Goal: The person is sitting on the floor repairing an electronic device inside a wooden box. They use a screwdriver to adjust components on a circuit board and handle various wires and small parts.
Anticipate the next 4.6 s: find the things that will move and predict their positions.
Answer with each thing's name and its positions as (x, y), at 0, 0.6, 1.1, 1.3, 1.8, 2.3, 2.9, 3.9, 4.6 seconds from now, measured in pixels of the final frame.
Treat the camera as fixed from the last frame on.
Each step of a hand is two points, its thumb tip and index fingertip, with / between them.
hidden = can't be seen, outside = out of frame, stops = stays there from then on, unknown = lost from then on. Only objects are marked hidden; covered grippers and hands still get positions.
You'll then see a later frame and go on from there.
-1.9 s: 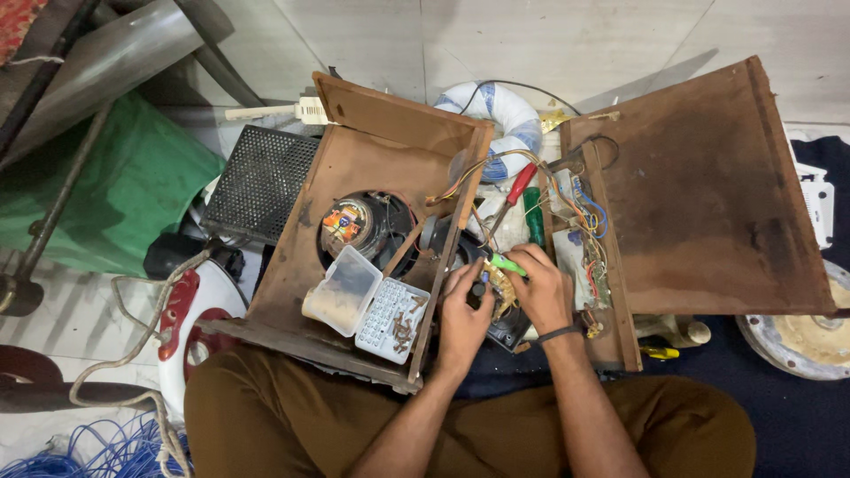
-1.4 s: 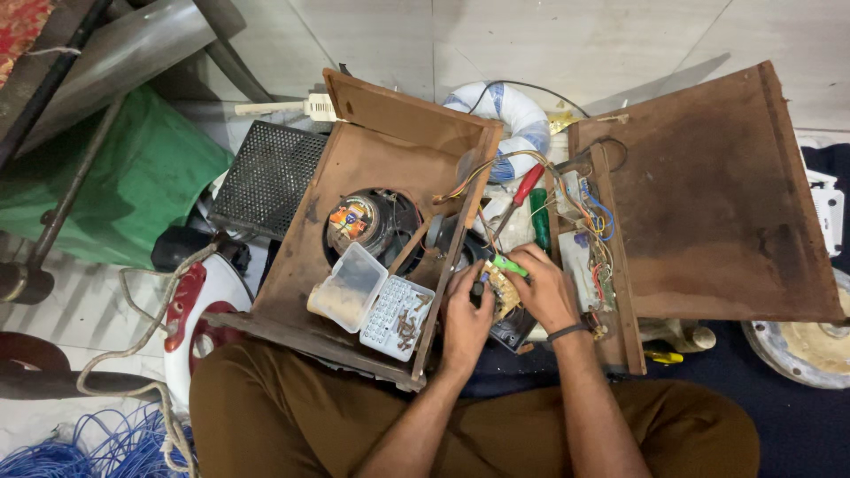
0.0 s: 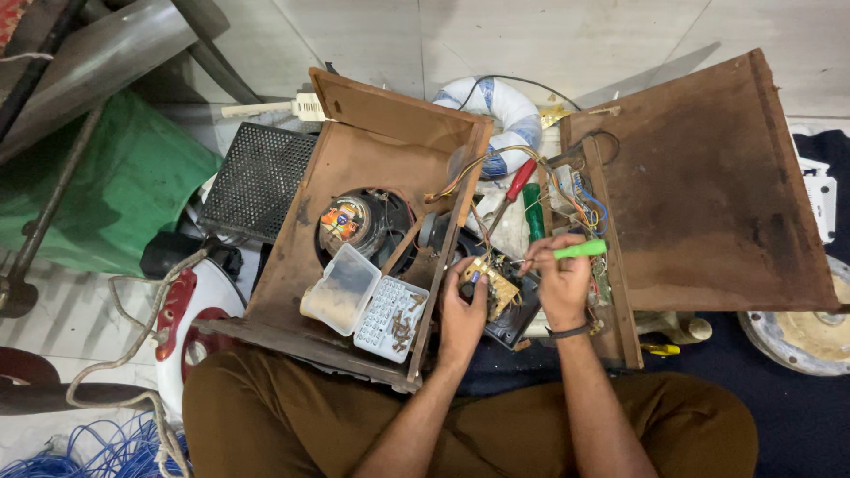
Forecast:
light green screwdriver: (571, 251) (565, 266) (563, 257) (566, 259) (535, 289) (522, 315) (510, 321) (555, 279) (554, 275)
small circuit board: (494, 287) (495, 283) (493, 282) (493, 282) (485, 276) (480, 276) (482, 276) (489, 281) (489, 284)
right hand: (541, 247)/(552, 243) (508, 262)/(509, 259) (508, 258)/(509, 261) (510, 256)/(510, 259) (492, 268)/(498, 264) (484, 282)/(490, 277) (482, 287)/(487, 275) (503, 265)/(505, 263) (502, 263)/(502, 265)

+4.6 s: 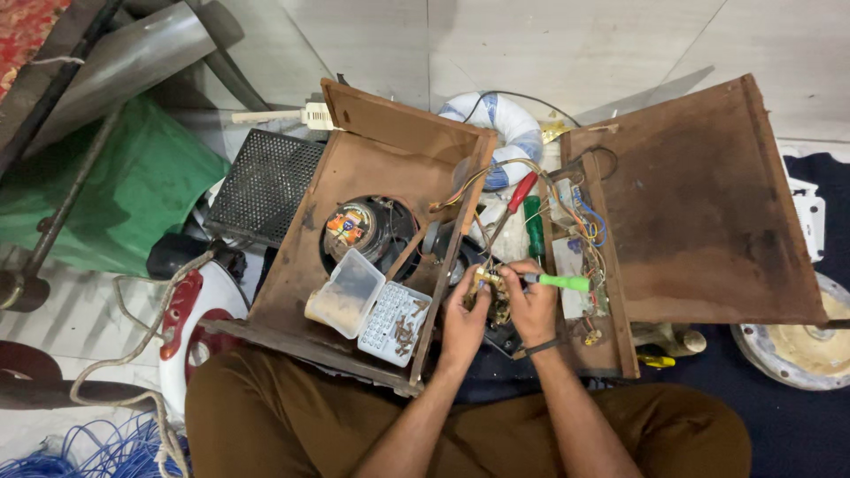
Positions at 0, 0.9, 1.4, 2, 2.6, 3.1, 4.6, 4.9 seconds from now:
light green screwdriver: (556, 281) (537, 301) (581, 275) (502, 263) (505, 259) (502, 261) (490, 267) (497, 275)
left hand: (488, 287)/(481, 266) (466, 284)/(474, 270) (471, 286)/(477, 272) stops
right hand: (505, 269)/(506, 271) (492, 280)/(495, 274) (531, 265)/(522, 266) (491, 271)/(498, 259) (499, 267)/(499, 271) (497, 270)/(500, 274) (492, 278)/(496, 265) (491, 282)/(495, 270)

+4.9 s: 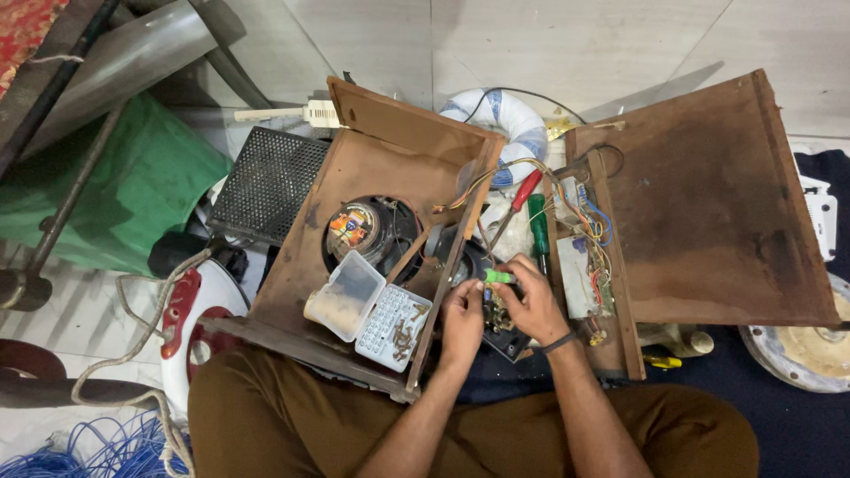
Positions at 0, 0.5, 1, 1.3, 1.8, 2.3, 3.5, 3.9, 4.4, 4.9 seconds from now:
light green screwdriver: (501, 276) (498, 267) (497, 262) (497, 254) (492, 248) (496, 248) (498, 248) (495, 248) (504, 249) (507, 248)
right hand: (494, 283)/(499, 271) (499, 276)/(502, 266) (498, 272)/(504, 263) (498, 268)/(505, 263) (502, 268)/(501, 250) (506, 268)/(502, 256) (498, 267)/(498, 276) (498, 264)/(503, 259) (500, 268)/(497, 270) (501, 264)/(499, 265)

